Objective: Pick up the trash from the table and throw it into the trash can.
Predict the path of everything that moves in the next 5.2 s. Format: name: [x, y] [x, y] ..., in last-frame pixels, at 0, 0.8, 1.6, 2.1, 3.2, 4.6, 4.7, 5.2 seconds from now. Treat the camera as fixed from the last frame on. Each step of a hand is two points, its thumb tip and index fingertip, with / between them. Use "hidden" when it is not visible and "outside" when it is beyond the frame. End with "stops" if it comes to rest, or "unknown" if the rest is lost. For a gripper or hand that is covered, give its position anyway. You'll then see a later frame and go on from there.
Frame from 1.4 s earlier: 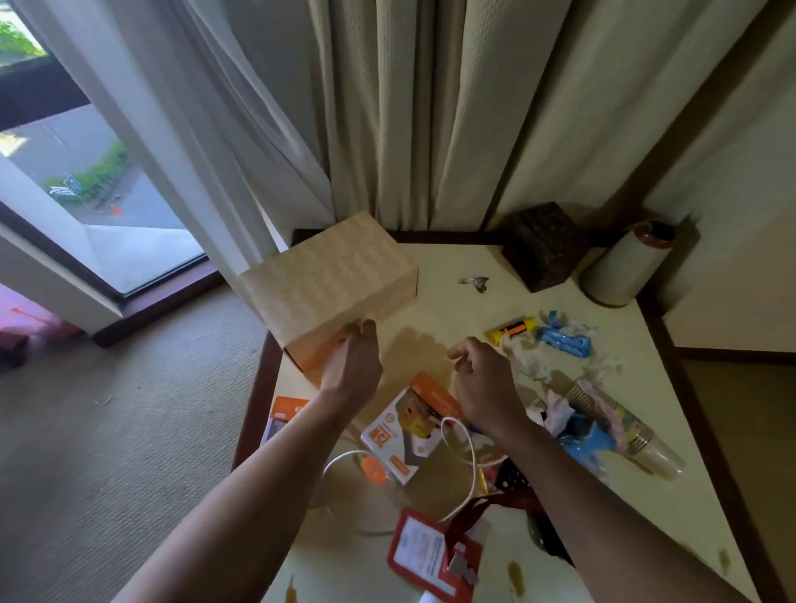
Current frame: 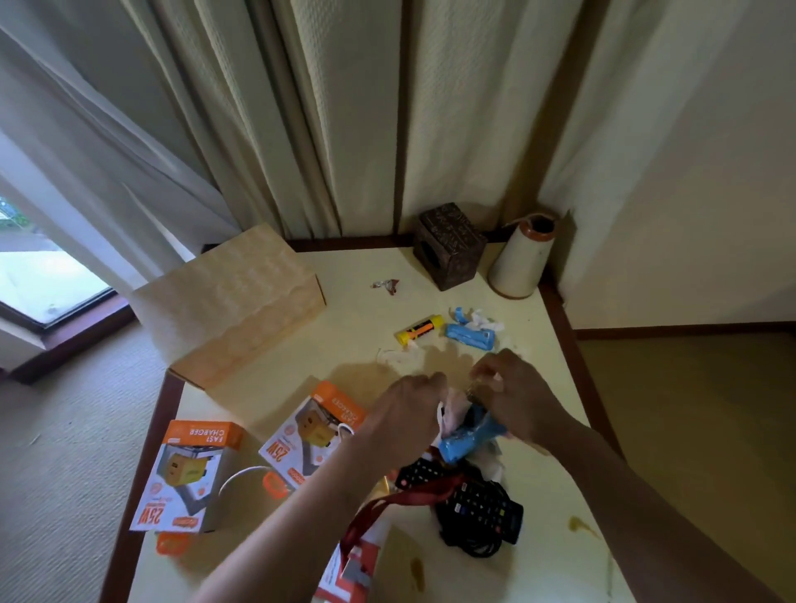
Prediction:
crumpled white and pink tissues: [453, 408] [448, 385] [385, 368] [393, 348] outside hidden hidden hidden
crumpled blue wrapper: [473, 434] [495, 391] [476, 433] [487, 405] outside hidden hidden hidden
left hand: [423, 400]/[434, 395] [412, 402]/[432, 391] [400, 379]/[390, 352] [392, 368]/[388, 352] outside outside outside [587, 552]/[592, 515]
right hand: [479, 387]/[472, 386] [492, 399]/[491, 376] [469, 452]/[482, 434] [485, 410]/[487, 406] outside outside outside [702, 564]/[678, 524]

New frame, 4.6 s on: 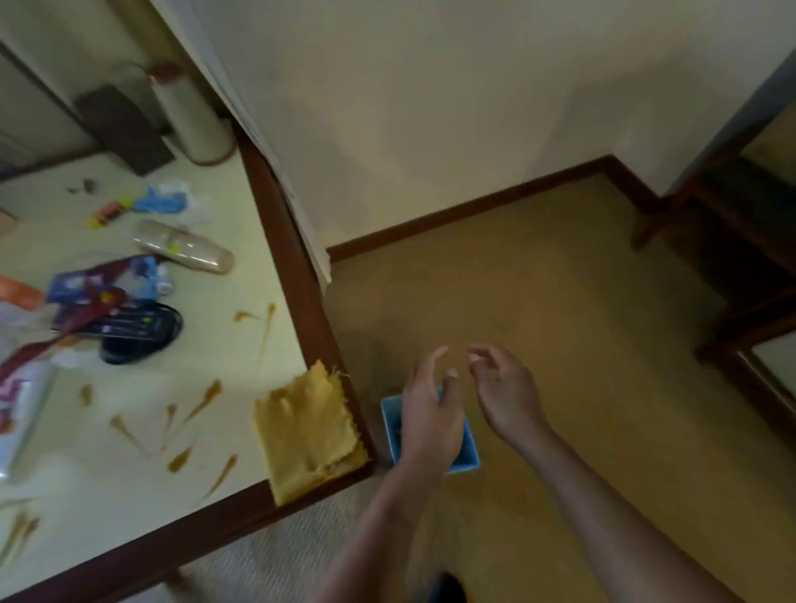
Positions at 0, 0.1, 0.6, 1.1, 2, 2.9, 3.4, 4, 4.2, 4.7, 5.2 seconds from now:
blue snack wrapper: [159, 201] [159, 201] [159, 201] [159, 201] [173, 202] [77, 163] [60, 164] [38, 166] [12, 224] hidden hidden
white tissue scrap: [173, 201] [173, 201] [173, 201] [173, 201] [169, 189] [146, 168] [150, 168] [114, 183] hidden hidden hidden
small blue wrapper: [144, 279] [144, 279] [144, 279] [137, 269] hidden hidden hidden [137, 196] [126, 205] [98, 230] [65, 260]
left hand: [451, 370]/[450, 347] [427, 342]/[429, 313] [58, 270]/[85, 247] [56, 266]/[79, 248] [144, 216]/[155, 167] [53, 164]/[66, 172] [76, 174]/[68, 155] [18, 177]/[30, 168] outside [21, 310]/[7, 317] [13, 292]/[11, 298]
right hand: [475, 357]/[465, 351] [460, 332]/[449, 323] [154, 245]/[167, 232] [146, 298]/[114, 265] [166, 194]/[167, 178] [146, 183]/[149, 174] [154, 199]/[150, 173] [122, 200]/[114, 184] [50, 213]/[67, 218] [49, 268]/[69, 266] [12, 254]/[36, 245]

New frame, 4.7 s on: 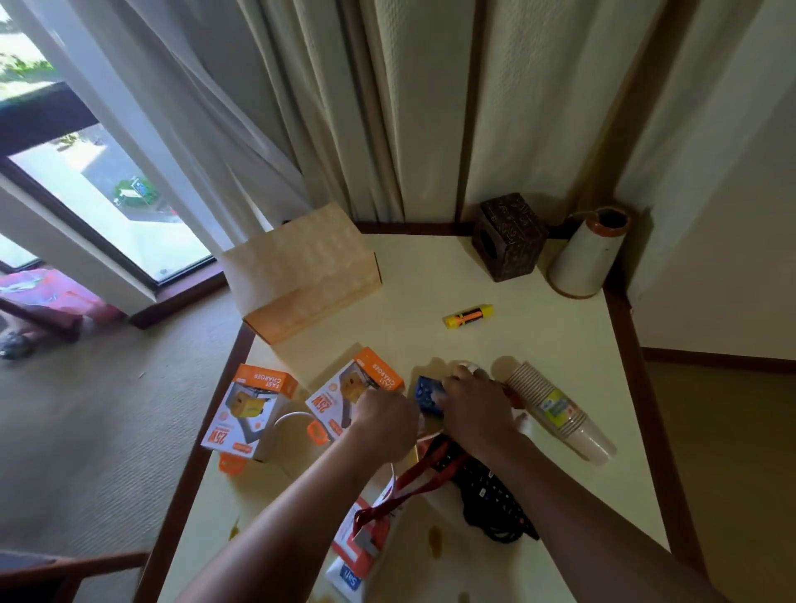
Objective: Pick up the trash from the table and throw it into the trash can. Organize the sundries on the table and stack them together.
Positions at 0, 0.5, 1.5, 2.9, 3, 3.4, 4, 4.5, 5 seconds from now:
red ID badge with lanyard: [359, 536] [359, 536] [359, 536] [359, 536] [359, 536] [359, 536] [346, 504] [336, 505] [358, 413]
white tube with blue label: [358, 559] [358, 559] [358, 559] [358, 559] [358, 559] [358, 559] [380, 498] [381, 503] [377, 407]
black remote with coiled black cable: [488, 495] [488, 495] [488, 495] [488, 495] [488, 495] [488, 495] [478, 477] [469, 473] [477, 388]
white charging cable: [292, 416] [292, 416] [292, 416] [292, 416] [292, 416] [292, 416] [292, 416] [292, 416] [408, 420]
small blue wrapper: [473, 351] [449, 384] outside hidden hidden hidden hidden hidden hidden
left hand: [406, 419]/[390, 416] [411, 404]/[401, 403] outside outside outside outside [396, 566]/[381, 477] [387, 548]/[375, 500] [390, 448]/[369, 401]
right hand: [443, 391]/[446, 384] [436, 382]/[442, 366] outside outside outside outside [454, 525]/[501, 460] [453, 523]/[483, 485] [463, 435]/[471, 418]

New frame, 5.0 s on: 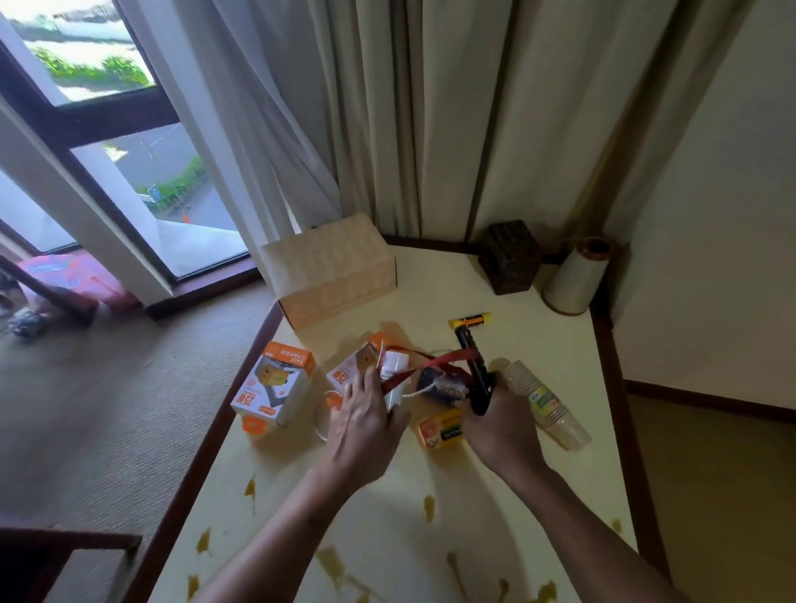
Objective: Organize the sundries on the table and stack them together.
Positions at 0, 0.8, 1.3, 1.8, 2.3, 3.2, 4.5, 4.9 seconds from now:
orange and white charger box: [272, 383] [272, 383] [272, 383] [272, 383] [272, 383] [272, 383] [379, 266] [400, 277]
orange and white charger box: [361, 364] [361, 364] [361, 364] [361, 364] [361, 364] [361, 364] [444, 281] [446, 287]
red ID badge with lanyard: [376, 379] [369, 296] [373, 311] stops
white tube with blue label: [393, 373] [412, 286] [394, 297] stops
black remote with coiled black cable: [476, 373] [440, 312] [469, 323] stops
sleeve of paper cups: [546, 405] [546, 405] [546, 405] [523, 400] [524, 347] [474, 292] hidden [488, 288]
blue tissue packet: [442, 384] [442, 384] [442, 384] [448, 379] [437, 345] hidden [403, 336] [403, 336]
small yellow box: [442, 430] [442, 430] [442, 430] [463, 413] [455, 370] [426, 329] [426, 346] [426, 346]
small white bottle: hidden hidden hidden [489, 410] [491, 350] hidden hidden hidden
white charging cable: [417, 390] [451, 363] [470, 348] [470, 348] [470, 348] hidden [414, 336] [427, 358]
left hand: [404, 403]/[387, 368] [409, 309]/[394, 280] [464, 421]/[460, 375] [471, 430]/[459, 382] [467, 375]/[448, 343] [416, 332]/[413, 292] [391, 273]/[366, 234] [417, 296]/[394, 263]
right hand: [464, 401]/[471, 389] [437, 331]/[448, 304] [502, 421]/[504, 378] [498, 417]/[498, 393] [498, 355]/[502, 345] [441, 294]/[439, 283] [423, 298]/[466, 278] [414, 300]/[452, 283]

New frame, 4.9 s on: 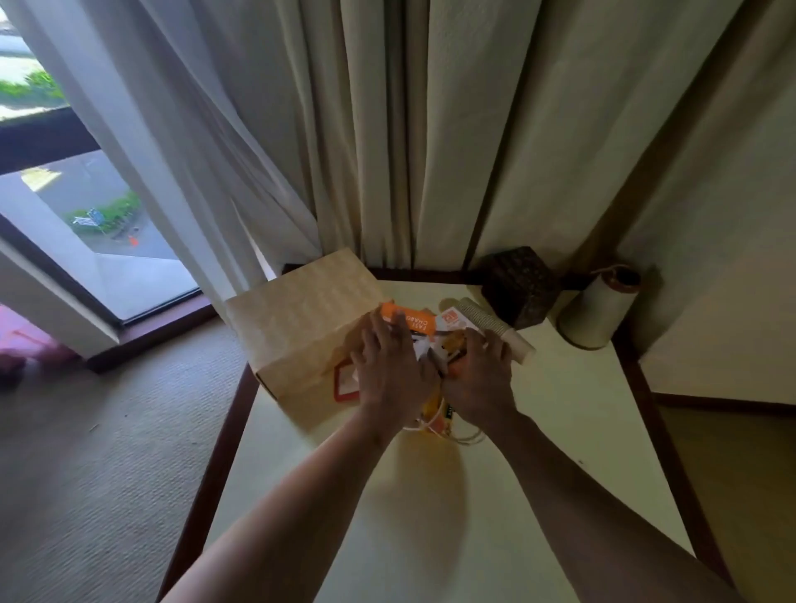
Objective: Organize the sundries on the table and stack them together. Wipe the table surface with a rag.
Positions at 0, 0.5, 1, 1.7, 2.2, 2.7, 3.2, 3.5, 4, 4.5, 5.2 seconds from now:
orange and white charger box: [405, 331] [330, 411] stops
yellow rag: hidden hidden outside outside outside [663, 527] outside outside outside outside outside
left hand: [430, 355]/[397, 315] [435, 391]/[426, 344] outside outside outside outside outside outside outside outside outside
right hand: [428, 362]/[468, 335] [492, 437]/[501, 394] outside [671, 591]/[680, 542] outside [619, 509]/[617, 464] outside outside/[650, 559] outside outside outside

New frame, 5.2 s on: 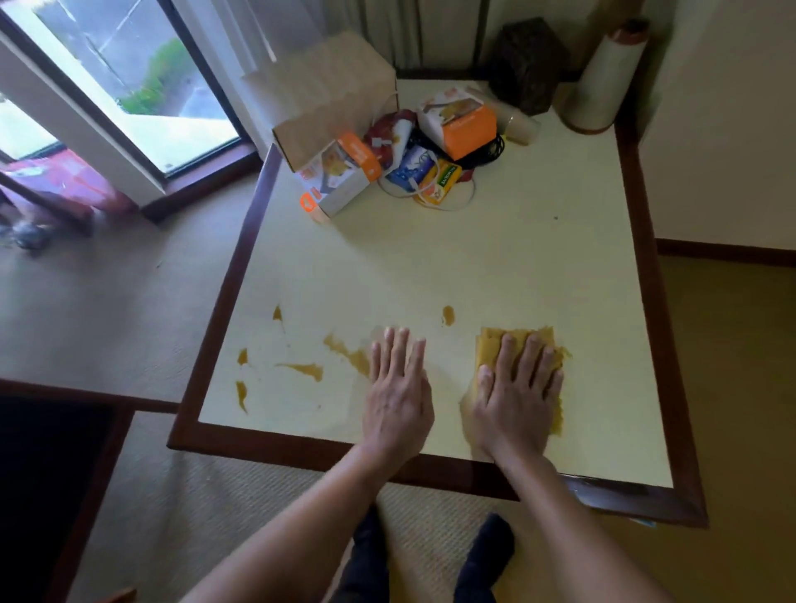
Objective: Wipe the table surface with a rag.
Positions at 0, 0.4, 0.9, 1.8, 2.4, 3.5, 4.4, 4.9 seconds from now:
yellow rag: [519, 377] [426, 327] [477, 245] [428, 352] [387, 390] [294, 367] [316, 406] [257, 367]
left hand: [423, 372]/[420, 338] [379, 263]/[377, 237] [383, 261]/[378, 227] [381, 261]/[380, 231] [205, 335]/[205, 319] [193, 329]/[224, 333] stops
right hand: [488, 371]/[512, 343] [403, 334]/[417, 298] [455, 240]/[481, 220] [403, 365]/[418, 327] [360, 393]/[387, 358] [269, 388]/[283, 345] [289, 413]/[317, 374] [228, 382]/[247, 342]

